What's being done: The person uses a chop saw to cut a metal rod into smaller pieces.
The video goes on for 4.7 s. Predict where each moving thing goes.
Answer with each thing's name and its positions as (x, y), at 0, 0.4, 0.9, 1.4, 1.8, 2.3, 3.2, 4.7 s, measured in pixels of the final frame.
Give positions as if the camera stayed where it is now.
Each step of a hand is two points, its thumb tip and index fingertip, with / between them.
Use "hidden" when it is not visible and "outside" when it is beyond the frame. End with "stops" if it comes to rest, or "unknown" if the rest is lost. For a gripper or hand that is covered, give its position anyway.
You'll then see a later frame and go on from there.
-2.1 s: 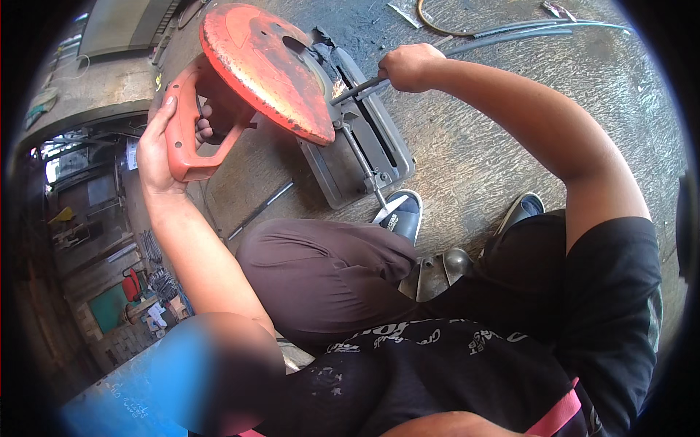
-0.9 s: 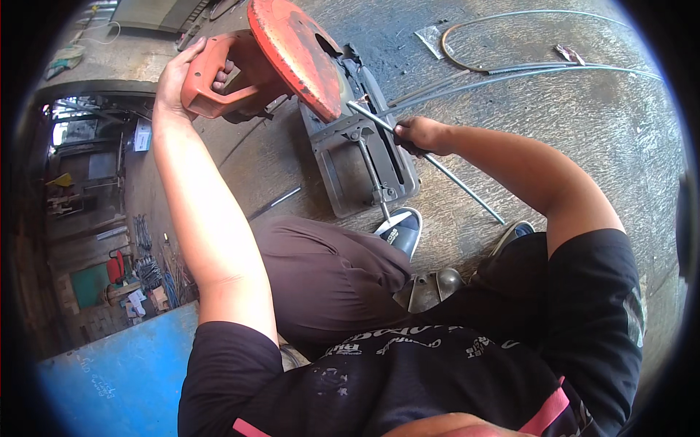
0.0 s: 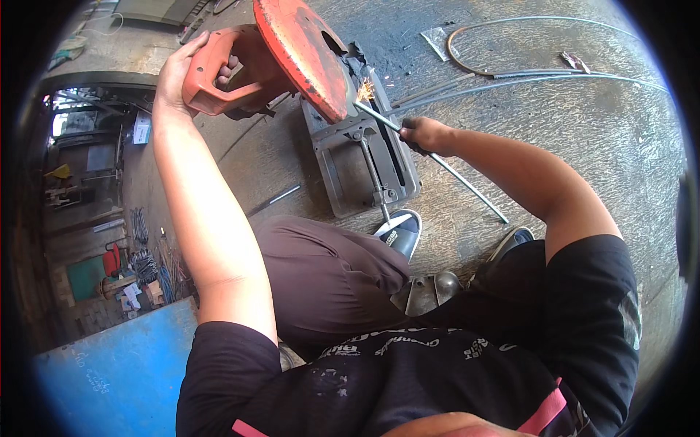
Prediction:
short metal rod: (433, 156) (437, 152) (436, 150) (438, 149) (450, 82) (445, 77) stops
right hand: (400, 132)/(403, 141) (399, 133)/(405, 131) (399, 134)/(406, 132) (402, 124)/(405, 136) (414, 86)/(417, 87) (411, 85)/(412, 86) stops

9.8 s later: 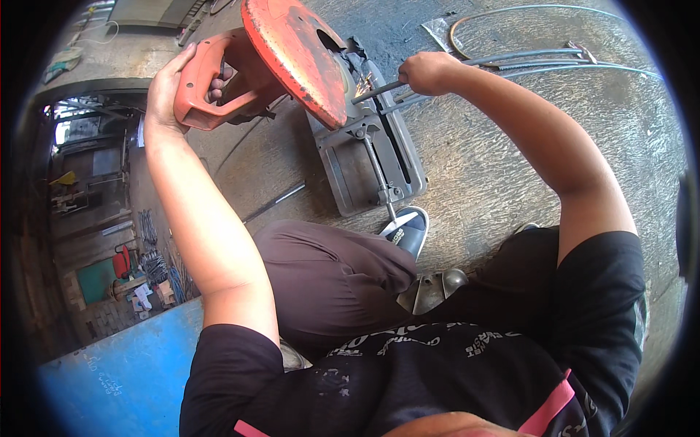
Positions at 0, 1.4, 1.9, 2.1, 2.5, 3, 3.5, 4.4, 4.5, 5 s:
short metal rod: (444, 68) (447, 71) (497, 80) (468, 53) (312, 125) (276, 211) (265, 155) outside outside (383, 42)
orange chop saw head: hidden hidden (284, 62) (279, 57) (148, 198) stops
right hand: (406, 79)/(412, 79) (407, 79)/(413, 80) (454, 70)/(467, 82) (443, 9)/(446, 44) (273, 7)/(280, 78) (255, 162)/(277, 123) (359, 189)/(353, 165) (581, 22)/(575, 15) (573, 19)/(544, 13) (446, 55)/(449, 65)

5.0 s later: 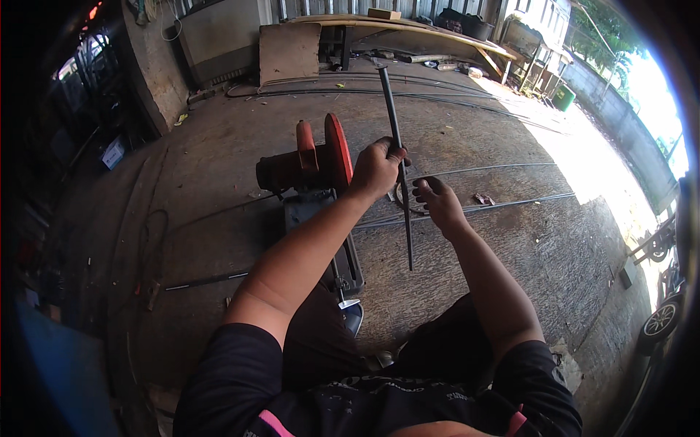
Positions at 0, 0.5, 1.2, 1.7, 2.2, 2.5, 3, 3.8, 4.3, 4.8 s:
short metal rod: (401, 170) (443, 190) (399, 248) (395, 251) (398, 245) (386, 224) (390, 205) (365, 265) stops
left hand: (401, 149)/(401, 153) (354, 129)/(346, 149) (308, 121)/(296, 114) (309, 121)/(295, 113) (306, 123)/(297, 124) (302, 123)/(304, 133) (306, 117)/(310, 129) (296, 105)/(300, 113) stops
right hand: (419, 182)/(416, 188) (446, 187)/(443, 204) (391, 246)/(400, 255) (384, 252)/(389, 253) (393, 245)/(393, 247) (388, 219)/(385, 232) (394, 185)/(383, 193) (362, 243)/(353, 251) (358, 246)/(353, 258) (356, 247)/(354, 256)

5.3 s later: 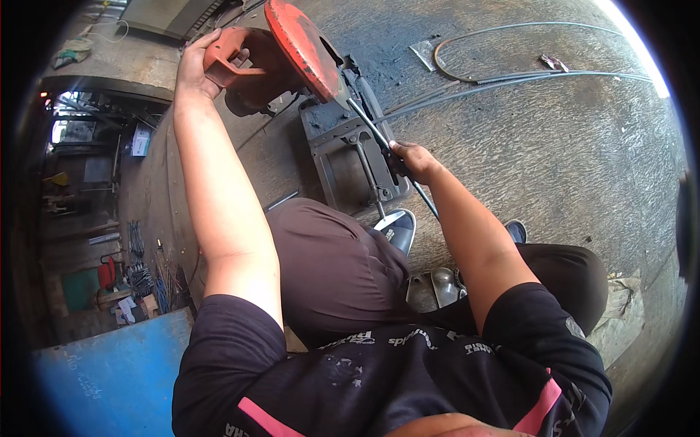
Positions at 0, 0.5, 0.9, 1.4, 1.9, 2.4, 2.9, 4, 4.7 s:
right hand: (391, 144)/(388, 155) (385, 147)/(388, 152) (383, 148)/(390, 148) (384, 148)/(386, 154) (381, 144)/(383, 150) (388, 140)/(382, 150) (383, 143)/(381, 150) (377, 142)/(377, 149) (380, 135)/(378, 144)

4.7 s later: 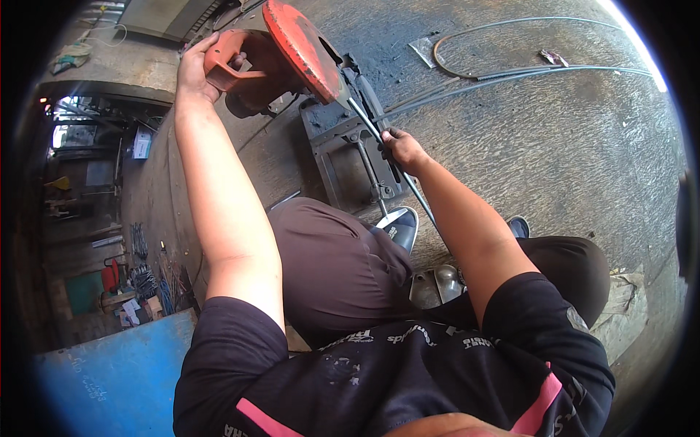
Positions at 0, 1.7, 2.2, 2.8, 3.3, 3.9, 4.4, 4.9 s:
short metal rod: (401, 167) (428, 66) (428, 68) (430, 70) stops
right hand: (381, 133)/(379, 141) (386, 77)/(389, 75) (387, 76)/(389, 75) unknown

